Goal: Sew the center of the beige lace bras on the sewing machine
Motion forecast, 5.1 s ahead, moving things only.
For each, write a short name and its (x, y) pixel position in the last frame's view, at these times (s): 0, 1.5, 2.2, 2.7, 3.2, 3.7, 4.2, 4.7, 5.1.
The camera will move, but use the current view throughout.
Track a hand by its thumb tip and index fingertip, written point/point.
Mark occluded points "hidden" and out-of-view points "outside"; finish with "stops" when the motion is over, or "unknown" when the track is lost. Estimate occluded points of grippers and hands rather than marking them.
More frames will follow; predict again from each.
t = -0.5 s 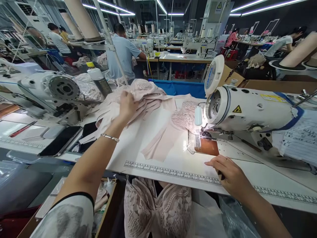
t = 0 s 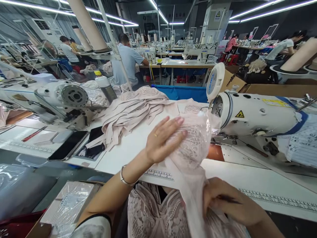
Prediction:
beige lace bra: (191, 162) (192, 164) (189, 167) (202, 175) (216, 172) (212, 176) stops
small thread snips: (227, 198) (199, 167) (197, 177) (214, 178) (218, 146) (213, 148) (208, 153) stops
left hand: (167, 130)/(173, 119) (197, 175)/(192, 190) (181, 144)/(178, 145) (173, 132)/(179, 127) (209, 155)/(212, 155) (206, 157)/(206, 146) (208, 159)/(207, 152) (207, 159)/(207, 147) (207, 157)/(206, 143)
right hand: (207, 192)/(202, 212) (194, 164)/(196, 173) (196, 179)/(192, 179) (211, 176)/(213, 184) (216, 148)/(214, 147) (208, 147)/(211, 150) (211, 146)/(208, 148) (210, 148)/(206, 147) (210, 150)/(205, 143)

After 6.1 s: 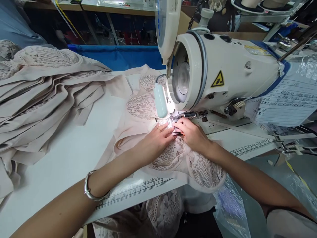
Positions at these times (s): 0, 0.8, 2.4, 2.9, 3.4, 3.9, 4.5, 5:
beige lace bra: (141, 102) (141, 102) (141, 102) (141, 102) (141, 102) (123, 101) (88, 98) (74, 99)
beige lace bra: (184, 157) (176, 153) (176, 141) (178, 141) (176, 135) (176, 130) (177, 134) (177, 134)
small thread snips: (178, 133) (194, 148) (188, 132) (194, 141) (199, 134) (205, 127) (135, 136) (136, 115)
left hand: (167, 139)/(175, 139) (175, 145)/(176, 140) (177, 147)/(174, 133) (177, 144)/(174, 132) (174, 139)/(171, 128) unknown
right hand: (181, 129)/(172, 128) (188, 142)/(190, 145) (188, 127)/(180, 125) (195, 132)/(180, 133) unknown

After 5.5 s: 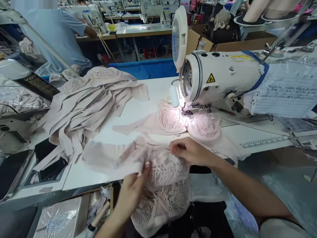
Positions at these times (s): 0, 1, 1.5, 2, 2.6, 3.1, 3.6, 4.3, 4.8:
beige lace bra: (151, 164) outside (193, 235) (189, 237) (190, 231) (191, 233) outside (202, 209) (199, 211)
small thread snips: (181, 147) (222, 191) (219, 180) (206, 203) (209, 196) (210, 197) (307, 227) (216, 201) (235, 200)
left hand: (149, 167)/(151, 163) (165, 190)/(158, 202) (162, 185)/(152, 197) (167, 183)/(157, 195) (158, 185)/(148, 197) (159, 177)/(150, 194) (198, 202)/(202, 201) (194, 193)/(195, 192) (178, 185)/(179, 183)
right hand: (170, 146)/(180, 155) (214, 201)/(221, 206) (214, 190)/(215, 192) (200, 223)/(196, 211) (207, 230)/(208, 211) (213, 233)/(210, 209) (261, 215)/(261, 229) (205, 192)/(199, 195) (219, 204)/(221, 209)

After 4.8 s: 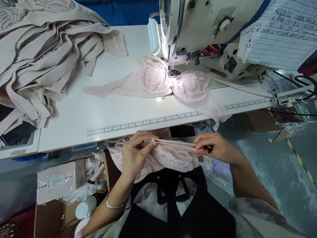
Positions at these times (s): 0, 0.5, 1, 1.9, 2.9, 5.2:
beige lace bra: (172, 155) (173, 150) (186, 146) (195, 147) (196, 144) (147, 150)
small thread snips: (208, 148) (213, 138) (239, 134) (227, 134) (233, 131) (188, 139)
left hand: (158, 141)/(158, 138) (153, 138)/(153, 139) (167, 144)/(166, 140) (192, 136)/(188, 144) (204, 129)/(201, 134) (156, 127)/(161, 125)
right hand: (193, 152)/(195, 156) (196, 135)/(199, 135) (215, 140)/(218, 144) (207, 133)/(208, 135) (226, 121)/(211, 129) (185, 128)/(183, 134)

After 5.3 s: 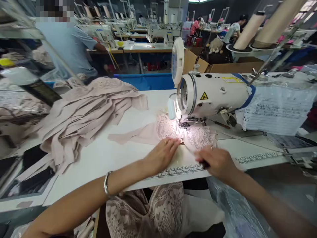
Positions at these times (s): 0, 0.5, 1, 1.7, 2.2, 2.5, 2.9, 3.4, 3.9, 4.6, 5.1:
beige lace bra: (182, 136) (184, 138) (182, 137) (179, 137) (184, 139) (183, 140) (180, 140) (176, 141) (174, 138) (166, 130) (166, 128)
small thread snips: (204, 163) (195, 130) (193, 138) (190, 137) (191, 137) (191, 137) (190, 139) (189, 138) (194, 143) stops
left hand: (175, 152)/(182, 144) (176, 138)/(178, 142) (171, 136)/(179, 134) (174, 130)/(176, 132) (181, 143)/(181, 133) (177, 141)/(182, 134) (174, 136)/(181, 131) (178, 136)/(183, 134) (181, 139)/(185, 138) (179, 138)/(182, 143) (181, 136)/(186, 140)
right hand: (198, 156)/(195, 157) (194, 129)/(191, 127) (196, 135)/(183, 133) (191, 135)/(187, 137) (190, 131)/(189, 133) (193, 133)/(186, 131) (194, 135)/(184, 133) (192, 134)/(183, 134) (190, 136)/(186, 142) (194, 135)/(180, 134) (193, 134)/(180, 134)

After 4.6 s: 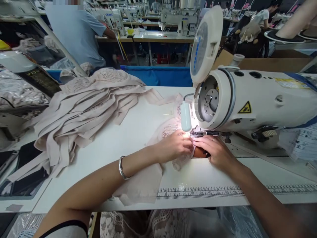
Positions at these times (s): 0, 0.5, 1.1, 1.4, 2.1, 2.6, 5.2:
beige lace bra: (173, 136) (175, 133) (178, 137) (176, 135) (173, 131) (172, 129) (172, 119)
small thread snips: (207, 154) (208, 155) (211, 159) (209, 157) (209, 157) (209, 156) hidden
left hand: (189, 149)/(192, 155) (193, 150)/(199, 154) (187, 145)/(189, 148) (188, 144)/(190, 141) (187, 144)/(183, 145) (188, 148)/(194, 150) (143, 148)/(146, 135)
right hand: (209, 146)/(191, 143) (207, 145)/(192, 144) (200, 150)/(195, 149) (204, 146)/(193, 144) (201, 147)/(193, 146) (203, 147)/(193, 145) (192, 237)/outside

